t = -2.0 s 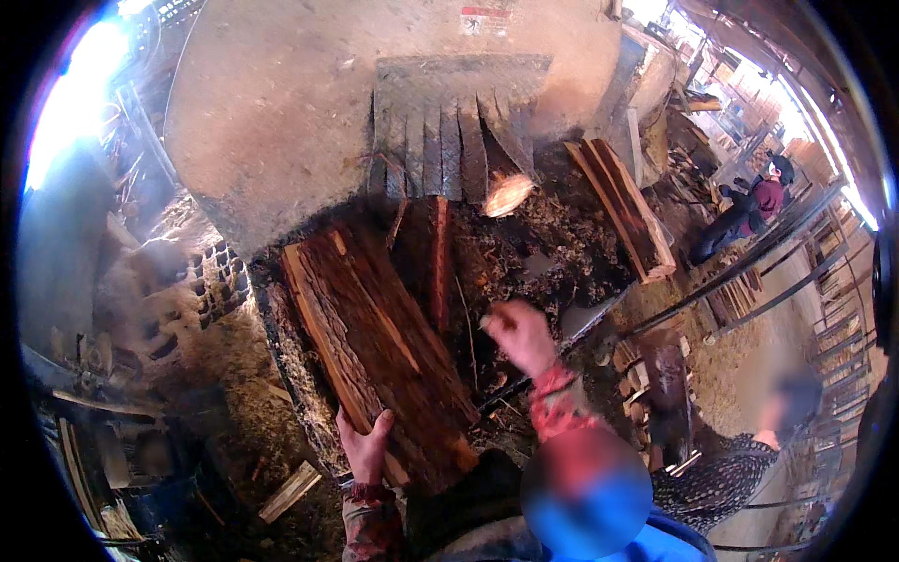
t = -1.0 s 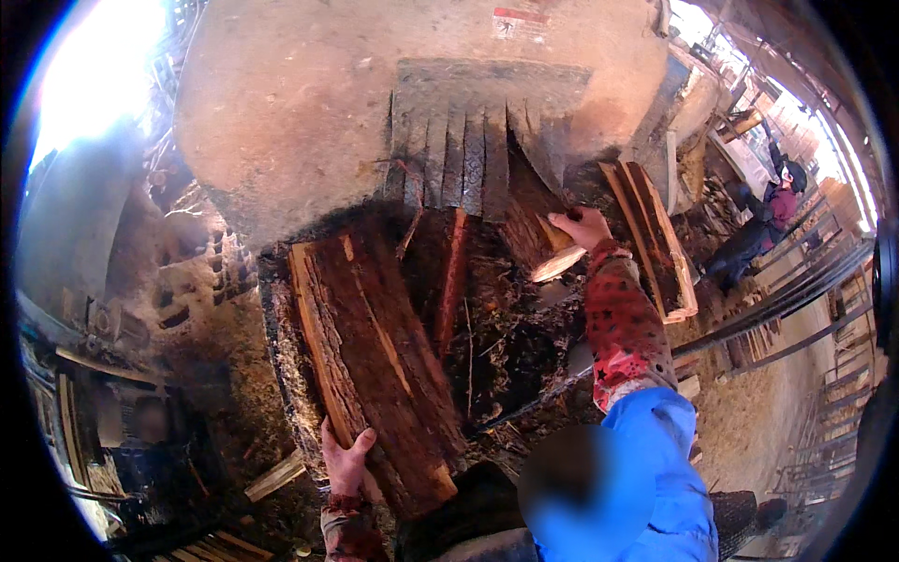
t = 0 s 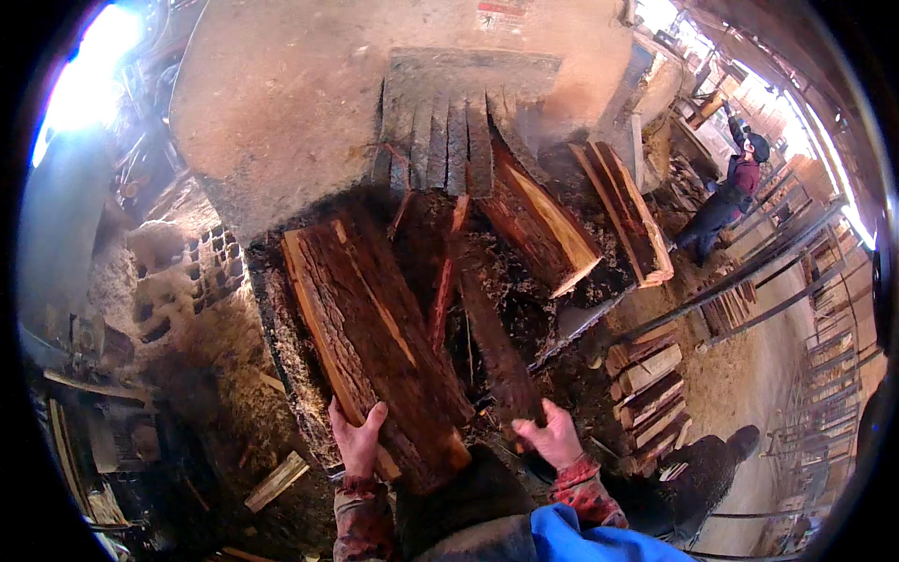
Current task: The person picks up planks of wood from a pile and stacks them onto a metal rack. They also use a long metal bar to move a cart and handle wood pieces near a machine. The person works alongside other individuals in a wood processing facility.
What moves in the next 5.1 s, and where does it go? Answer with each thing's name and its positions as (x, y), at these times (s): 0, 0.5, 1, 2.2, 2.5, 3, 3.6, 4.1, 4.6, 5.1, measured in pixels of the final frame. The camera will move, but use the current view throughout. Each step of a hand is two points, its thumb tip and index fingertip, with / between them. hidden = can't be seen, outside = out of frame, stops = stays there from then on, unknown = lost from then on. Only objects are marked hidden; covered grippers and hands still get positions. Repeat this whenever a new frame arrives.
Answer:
dark narrow bark strip: (497, 351) (404, 328) (396, 323) (444, 316) (419, 329) (398, 335) stops
thin brown bark strip: hidden hidden hidden hidden hidden hidden (532, 191) (478, 269) (438, 296) (418, 274)
right hand: (517, 421)/(518, 403) (413, 433)/(426, 397) (421, 355)/(439, 322) (478, 354)/(480, 327) (454, 374)/(458, 345) (526, 257)/(534, 246) (539, 224)/(560, 214) (510, 326)/(515, 326) (431, 416)/(444, 386) (470, 351)/(472, 309)

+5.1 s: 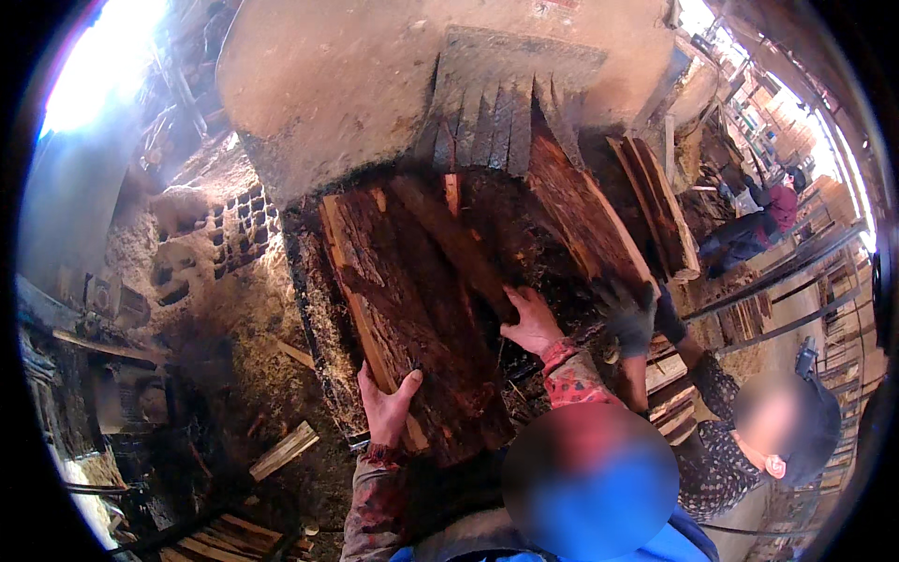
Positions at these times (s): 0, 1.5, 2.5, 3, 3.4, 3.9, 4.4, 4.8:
thin brown bark strip: (458, 249) (439, 286) hidden hidden hidden hidden hidden hidden
thin slab with one pale face and one bark face: hidden (568, 300) (452, 266) (460, 276) stops
reddish bark slab with orange patch: hidden hidden (545, 185) (553, 187) (560, 217) (541, 307) (450, 299) (446, 312)
right hand: (502, 329)/(508, 288) (562, 355)/(568, 350) (483, 332)/(493, 312) (558, 215)/(572, 203) (570, 255)/(599, 222) (562, 409)/(579, 391) (497, 402)/(512, 375) (543, 363)/(559, 345)

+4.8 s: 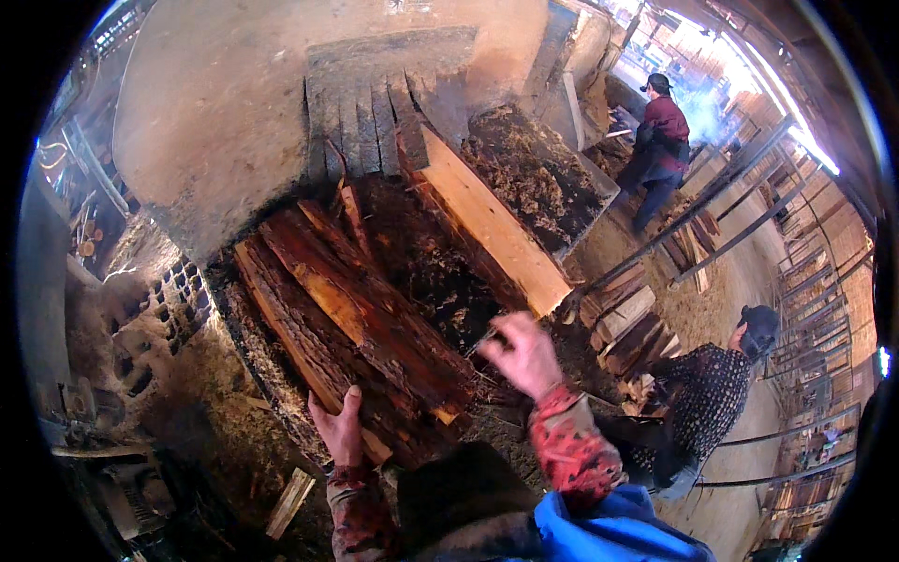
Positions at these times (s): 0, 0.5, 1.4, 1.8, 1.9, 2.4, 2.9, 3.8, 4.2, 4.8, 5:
thick log with flat sawn face: (487, 225) (498, 244) (531, 314) (538, 360) (538, 360) (529, 375) (530, 428) (591, 517) (637, 514) (663, 482) (671, 469)
thin pale wooden plank: hidden hidden hidden hidden hidden (482, 299) (488, 383) (586, 476) (638, 475) (664, 450) (674, 437)
left hand: (352, 392)/(318, 382) (453, 471)/(445, 465) (514, 380)/(523, 374) (495, 376)/(517, 369) (496, 376)/(515, 372) (498, 403)/(498, 398) (486, 443)/(497, 441) (574, 505)/(567, 507) (630, 502)/(620, 498) (661, 467)/(651, 468) (671, 455)/(661, 456)
right hand: (486, 345)/(498, 323) (543, 279)/(544, 261) (563, 378)/(557, 358) (564, 439)/(559, 417) (566, 428)/(558, 408) (552, 414)/(544, 400) (539, 466)/(540, 450) (607, 532)/(589, 531) (651, 524)/(633, 528) (678, 487)/(661, 494) (686, 474)/(671, 482)

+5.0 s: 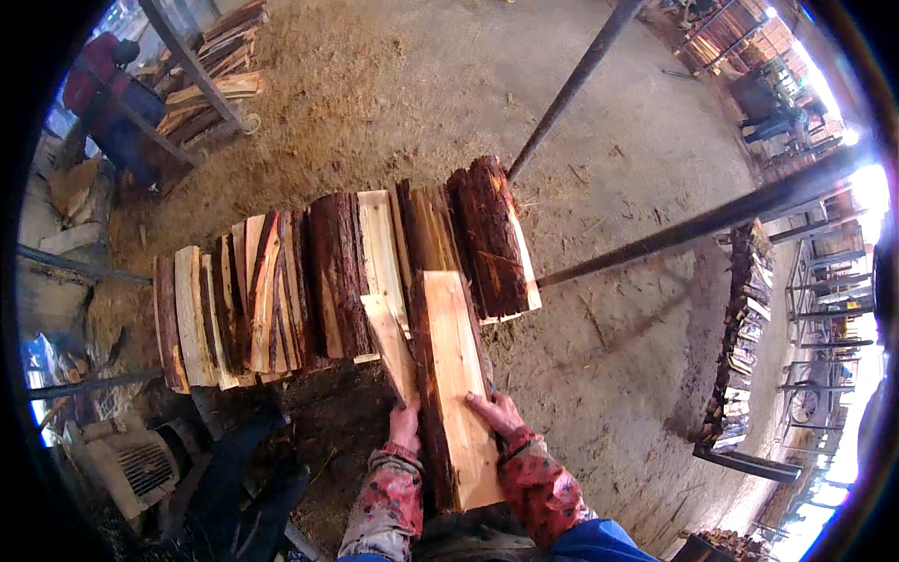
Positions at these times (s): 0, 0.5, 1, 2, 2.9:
thick log with flat sawn face: (455, 389) (453, 254) (461, 253) (461, 253) hidden
thin pale wooden plank: (393, 358) (406, 275) (428, 332) (465, 483) outside
left hand: (417, 395)/(417, 397) (420, 289)/(419, 286) (442, 349)/(444, 345) (461, 477)/(460, 467) outside
right hand: (470, 397)/(480, 399) (466, 305)/(482, 272) (477, 356)/(478, 344) (530, 492)/(520, 472) outside

